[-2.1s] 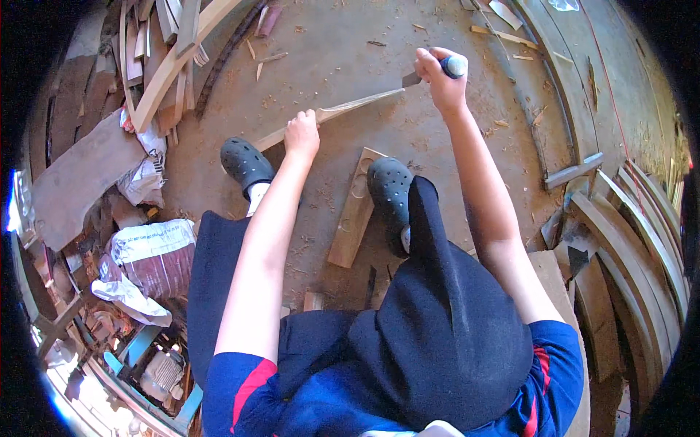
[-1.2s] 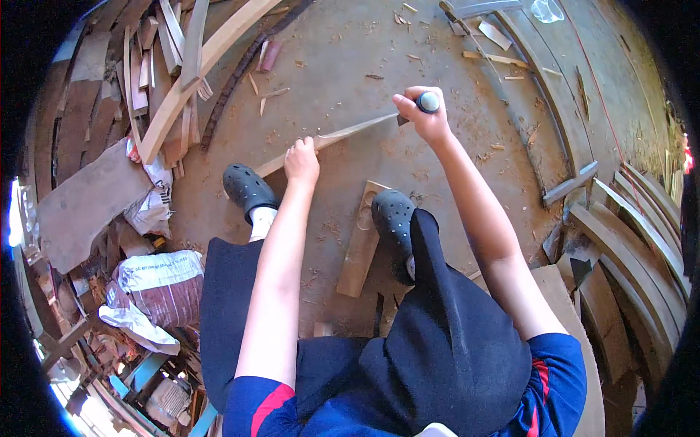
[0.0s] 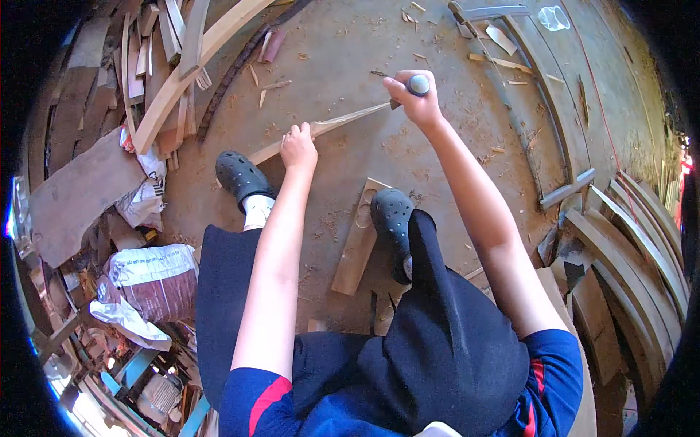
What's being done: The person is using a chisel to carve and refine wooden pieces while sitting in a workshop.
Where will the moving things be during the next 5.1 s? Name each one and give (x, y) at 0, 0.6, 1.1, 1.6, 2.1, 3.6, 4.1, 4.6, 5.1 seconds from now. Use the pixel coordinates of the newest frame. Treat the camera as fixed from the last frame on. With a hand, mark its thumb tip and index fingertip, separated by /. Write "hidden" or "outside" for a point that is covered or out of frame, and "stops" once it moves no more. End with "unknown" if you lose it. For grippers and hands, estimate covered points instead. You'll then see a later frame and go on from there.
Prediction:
blue-handled chisel: (411, 88) (403, 87) (414, 86) (407, 92) (367, 97) (371, 97) (372, 94) (369, 111) (366, 127)
wooden block with round dents: (360, 236) (360, 236) (360, 236) (358, 223) (324, 214) (317, 173) (335, 161) (378, 147) (328, 143)
left hand: (309, 138)/(305, 129) (309, 137)/(305, 130) (368, 224)/(347, 193) (361, 254)/(336, 233) (338, 251)/(315, 225) (314, 232)/(340, 190) (360, 206)/(352, 167) (381, 186)/(340, 158) (351, 204)/(314, 180)
right hand: (384, 81)/(393, 93) (372, 84)/(389, 98) (386, 78)/(392, 92) (377, 88)/(388, 100) (346, 97)/(365, 104) (351, 97)/(364, 103) (353, 94)/(366, 102) (360, 91)/(369, 94) (351, 123)/(359, 125)

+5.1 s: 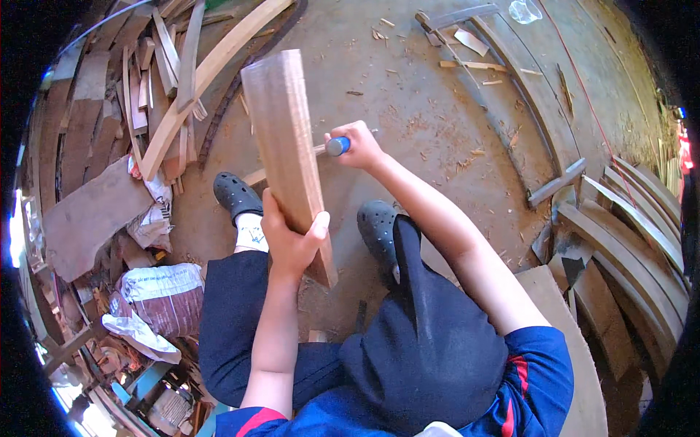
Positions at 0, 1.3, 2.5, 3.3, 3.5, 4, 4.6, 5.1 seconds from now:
blue-handled chisel: (341, 145) (341, 138) hidden hidden hidden hidden (355, 124) (349, 128)
wooden block with round dents: (290, 164) (296, 164) (317, 142) (330, 175) (324, 118) (338, 178) (245, 152) (336, 179)
left hand: (322, 215)/(289, 197) (332, 224)/(294, 202) (352, 206)/(304, 180) (351, 198)/(309, 173) (347, 205)/(296, 168) (356, 215)/(309, 188) (343, 213)/(294, 181) (348, 211)/(306, 191)
right hand: (327, 143)/(335, 144) (333, 144)/(340, 140) (340, 121)/(342, 106) (344, 115)/(342, 109) (344, 118)/(342, 115) (342, 124)/(344, 118) (334, 128)/(350, 132) (333, 127)/(337, 125)

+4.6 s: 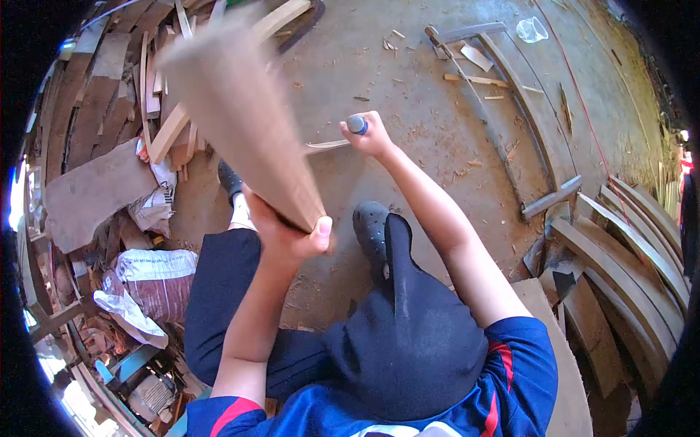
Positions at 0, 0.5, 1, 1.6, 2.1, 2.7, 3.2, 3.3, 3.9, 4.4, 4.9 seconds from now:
blue-handled chisel: (359, 127) (353, 130) (347, 133) (351, 142) (336, 145) (345, 173) (361, 160) (394, 149) (395, 124) (387, 124) (389, 116)
wooden block with round dents: (257, 137) (337, 172) (248, 150) (320, 192) (275, 229) (271, 228) (288, 220) (298, 215) (314, 227) (317, 227) (320, 227)
left hand: (340, 202)/(298, 170) (345, 204)/(307, 183) (314, 219)/(291, 188) (331, 226)/(303, 210) (291, 251)/(274, 237) (287, 248)/(268, 233) (303, 224)/(287, 224) (314, 221)/(295, 223) (332, 235)/(306, 235) (334, 233)/(308, 233) (325, 226)/(317, 229)
right hand: (339, 129)/(353, 134) (338, 127)/(342, 126) (337, 138)/(344, 137) (336, 144)/(341, 141) (330, 153)/(333, 149) (337, 195)/(336, 191) (347, 155)/(361, 167) (370, 140)/(381, 157) (369, 116)/(383, 128) (363, 117)/(375, 129) (365, 111)/(374, 124)

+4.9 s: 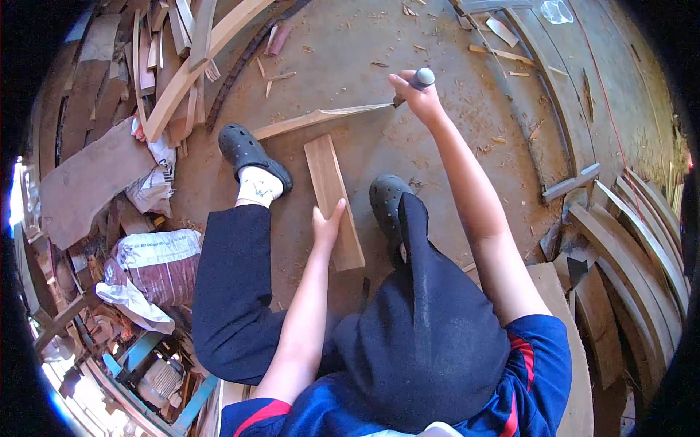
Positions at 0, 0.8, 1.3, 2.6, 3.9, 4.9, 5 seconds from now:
blue-handled chisel: (415, 84) (443, 128) (506, 211) (629, 181) (432, 72) (425, 98) (424, 101)
wooden block with round dents: (334, 201) (330, 197) (182, 330) outside (266, 265) (329, 231) (330, 200)
left hand: (340, 201)/(330, 203) (320, 220)/(350, 199) (224, 393)/(224, 331) outside/(172, 429) (311, 352)/(315, 290) (355, 308)/(347, 255) (361, 293)/(335, 238)
right hand: (388, 77)/(397, 91) (434, 111)/(430, 117) (500, 192)/(492, 198) (638, 176)/(627, 174) (406, 46)/(417, 67) (396, 87)/(414, 105) (394, 89)/(410, 107)

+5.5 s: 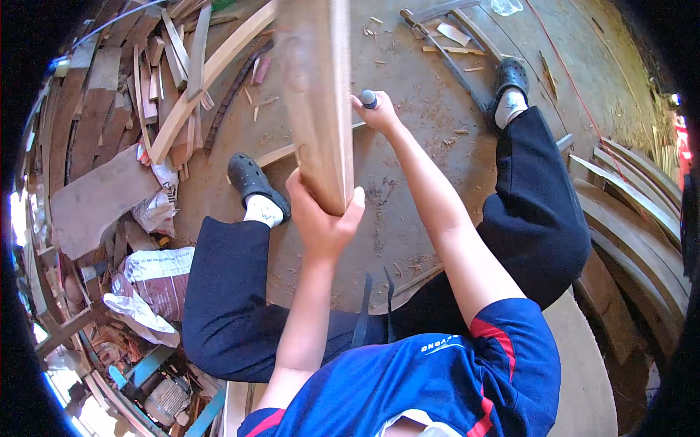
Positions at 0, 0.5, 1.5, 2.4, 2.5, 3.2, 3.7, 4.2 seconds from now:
blue-handled chisel: (369, 102) (359, 105) hidden (360, 115) (359, 115) (434, 93) (395, 109) (388, 111)
wooden block with round dents: (319, 109) (217, 137) (351, 153) (334, 164) (321, 168) (272, 218) (280, 213) (285, 214)
left hand: (358, 193)/(312, 172) (356, 195)/(303, 182) (363, 209)/(318, 195) (353, 216)/(313, 210) (344, 233)/(308, 224) (301, 292)/(301, 274) (303, 292)/(308, 270) (303, 287)/(313, 267)
right hand: (349, 101)/(361, 110) (341, 104)/(355, 114) (346, 101)/(353, 111) (343, 114)/(352, 120) (344, 115)/(353, 119) (414, 89)/(427, 90) (377, 113)/(378, 108) (370, 119)/(368, 110)

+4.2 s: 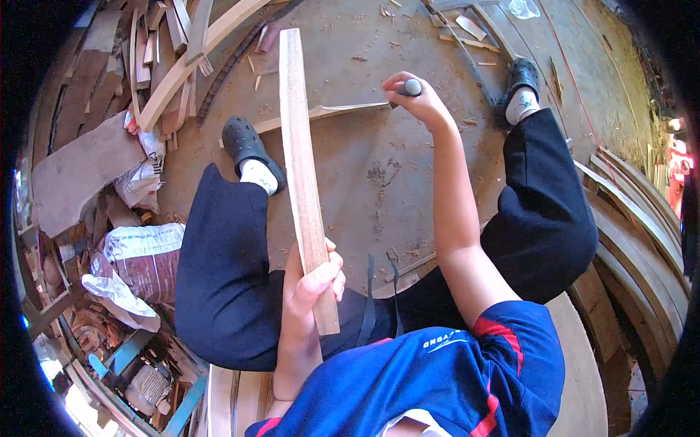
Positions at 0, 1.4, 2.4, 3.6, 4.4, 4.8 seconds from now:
blue-handled chisel: (407, 91) (368, 88) (379, 104) (378, 96) (372, 100) (371, 103)
wooden block with round dents: (304, 184) (240, 81) (359, 135) (350, 121) (335, 111) (247, 137)
left hand: (324, 267)/(329, 245) (360, 191)/(311, 164) (365, 200)/(326, 172) (373, 208)/(336, 184) (378, 205)/(344, 188) (376, 206)/(334, 174)
right hand: (388, 96)/(387, 87) (354, 84)/(359, 90) (362, 91)/(368, 101) (368, 88)/(372, 97) (362, 91)/(369, 100) (360, 94)/(366, 100)

